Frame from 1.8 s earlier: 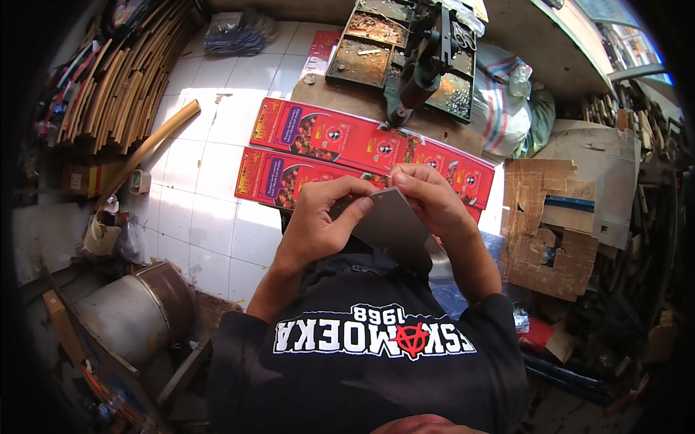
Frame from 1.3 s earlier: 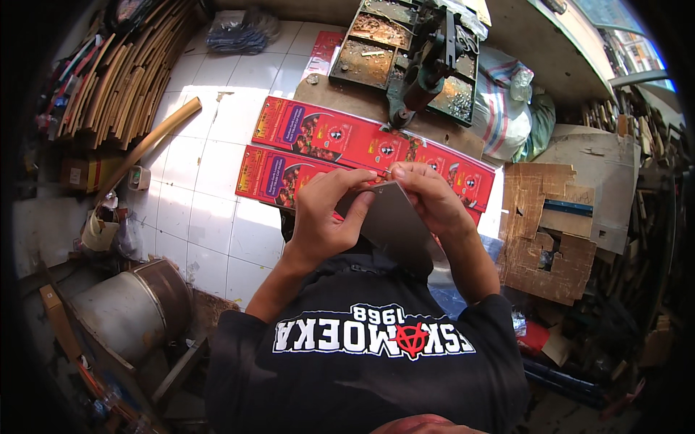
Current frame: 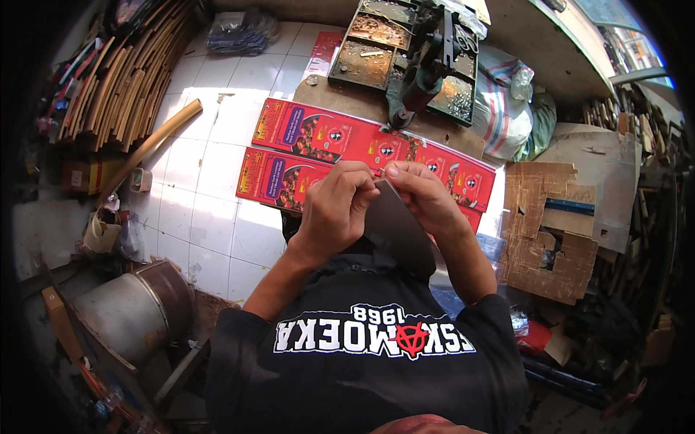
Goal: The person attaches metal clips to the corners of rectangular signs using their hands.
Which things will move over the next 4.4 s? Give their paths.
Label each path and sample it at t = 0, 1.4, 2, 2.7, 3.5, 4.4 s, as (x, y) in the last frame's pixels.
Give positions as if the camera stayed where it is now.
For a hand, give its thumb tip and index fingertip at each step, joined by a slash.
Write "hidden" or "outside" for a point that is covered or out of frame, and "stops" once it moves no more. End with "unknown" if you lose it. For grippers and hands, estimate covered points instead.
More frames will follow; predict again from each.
long red sign with gray back: (400, 228) (377, 220) (381, 206) (410, 198) (400, 204) (395, 207)
small bent metal wire clip: (381, 173) (384, 207) (393, 191) (422, 180) (430, 189) (411, 161)
left hand: (376, 188)/(367, 184) (332, 154)/(325, 157) (260, 164)/(269, 166) (218, 167)/(213, 156) (360, 183)/(358, 166) (360, 196)/(365, 177)
right hand: (392, 167)/(391, 187) (389, 210)/(390, 209) (398, 193)/(397, 196) (426, 182)/(424, 188) (438, 188)/(436, 187) (412, 174)/(418, 164)

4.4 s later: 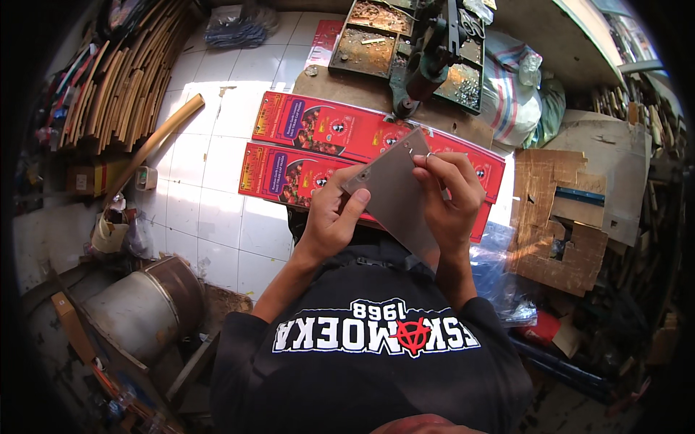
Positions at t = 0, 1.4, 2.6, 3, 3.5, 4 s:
long red sign with gray back: (400, 204) (402, 217) (403, 217) (405, 216) (406, 210) (375, 189)
small bent metal wire clip: (416, 155) (415, 166) (420, 163) (420, 166) (427, 177) (469, 177)
left hand: (363, 192)/(368, 171) (376, 206)/(384, 180) (382, 202)/(389, 175) (381, 203)/(388, 179) (375, 196)/(382, 173) (303, 158)/(308, 137)
right hand: (417, 168)/(423, 158) (420, 172)/(428, 165) (425, 167)/(432, 160) (429, 166)/(433, 162) (436, 172)/(443, 170) (480, 176)/(477, 171)

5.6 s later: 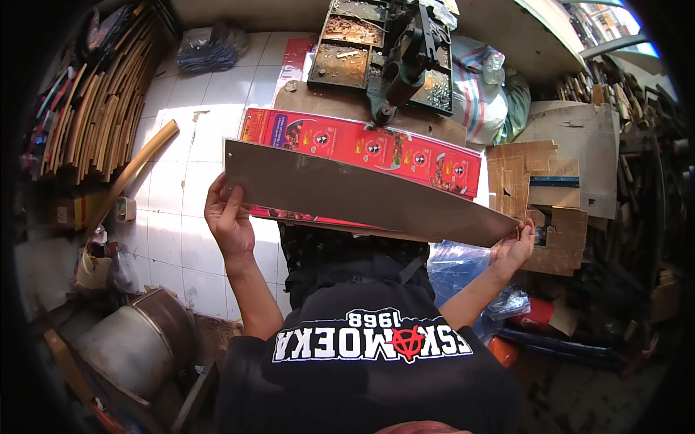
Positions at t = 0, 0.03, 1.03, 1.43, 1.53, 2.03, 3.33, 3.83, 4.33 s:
long red sign with gray back: (367, 196) (366, 196) (386, 156) (379, 154) (379, 154) (383, 157) (379, 149) stops
long red printed sign: (326, 221) (326, 221) (326, 221) (326, 221) (326, 221) (326, 221) (362, 203) (376, 208) (380, 211)
left hand: (232, 188)/(227, 169) (238, 187)/(233, 169) (237, 147)/(215, 127) (277, 162)/(267, 139) (284, 161)/(275, 137) (277, 162)/(259, 137) (221, 195)/(219, 188) (225, 214)/(229, 184) (303, 206)/(302, 166)
right hand: (530, 226)/(529, 219) (531, 229)/(531, 222) (536, 186)/(536, 181) (515, 199)/(511, 194) (511, 196)/(508, 190) (485, 188)/(485, 183) (473, 220)/(475, 219) (486, 243)/(484, 240) (503, 225)/(505, 217)

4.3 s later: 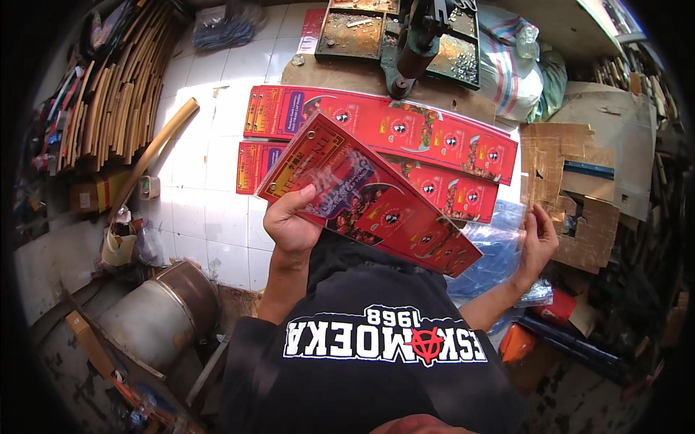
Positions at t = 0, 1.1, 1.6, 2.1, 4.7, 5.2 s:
long red printed sign: (375, 204) (380, 219) (375, 222) (370, 230) (387, 224) (386, 222)
left hand: (300, 191)/(300, 147) (329, 228)/(360, 155) (342, 227)/(361, 159) (357, 249)/(357, 177) (354, 216)/(369, 170) (353, 216)/(366, 172)
right hand: (529, 215)/(533, 206) (391, 201)/(391, 178) (389, 203)/(387, 181) (389, 218)/(376, 205) unknown

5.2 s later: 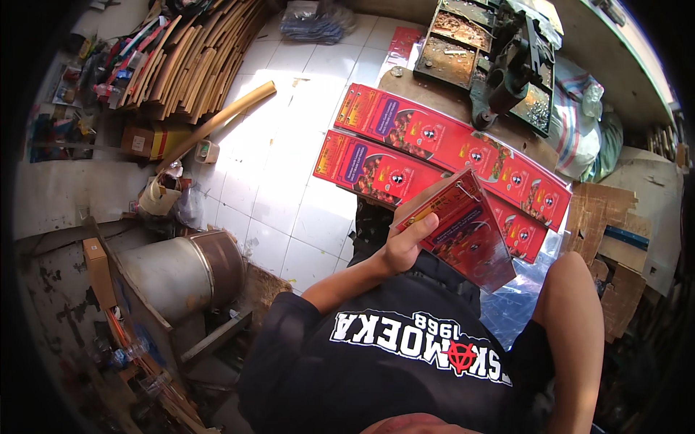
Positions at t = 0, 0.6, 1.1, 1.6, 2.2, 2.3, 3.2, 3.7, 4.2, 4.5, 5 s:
long red printed sign: (462, 230) (465, 232) (452, 229) (458, 227) (488, 227) (497, 225) (476, 196) (474, 185) (480, 190) (481, 192) (472, 196)
small bent metal wire clip: hidden hidden (469, 196) (485, 197) (508, 205) (521, 198) (472, 197) (465, 197) (468, 208) (464, 210) (460, 215)
left hand: (434, 218)/(452, 183) (433, 214)/(452, 182) (430, 214)/(448, 180) (428, 203)/(445, 174) (379, 164)/(409, 159) (391, 164)/(424, 148) (448, 201)/(450, 166) (448, 207)/(447, 162) (449, 218)/(449, 175) (440, 222)/(448, 183) (435, 201)/(439, 167)

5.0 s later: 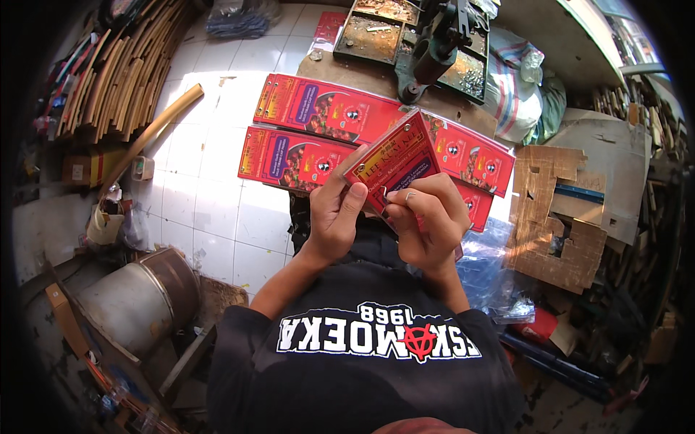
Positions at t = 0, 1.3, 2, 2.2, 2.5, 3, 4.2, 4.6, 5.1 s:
long red printed sign: (400, 174) (418, 195) (394, 187) (388, 190) (390, 184) (401, 173) (404, 168) (402, 170) (397, 172)
small bent metal wire clip: (388, 196) (452, 188) (428, 178) (426, 179) (425, 175) (433, 166) (436, 162) (436, 162) (428, 163)
left hand: (359, 185)/(360, 148) (335, 178)/(355, 156) (336, 174)/(331, 165) (337, 178)/(330, 171) (299, 162)/(308, 161) (282, 153)/(264, 119) (336, 152)/(337, 123) (357, 152)/(353, 129) (349, 149)/(355, 128)
right hand: (389, 198)/(401, 191) (449, 194)/(449, 197) (425, 186)/(427, 189) (422, 188)/(424, 192) (424, 182)/(425, 186) (431, 173)/(430, 176) (433, 168)/(435, 171) (431, 170)/(434, 173) (424, 171)/(427, 172)

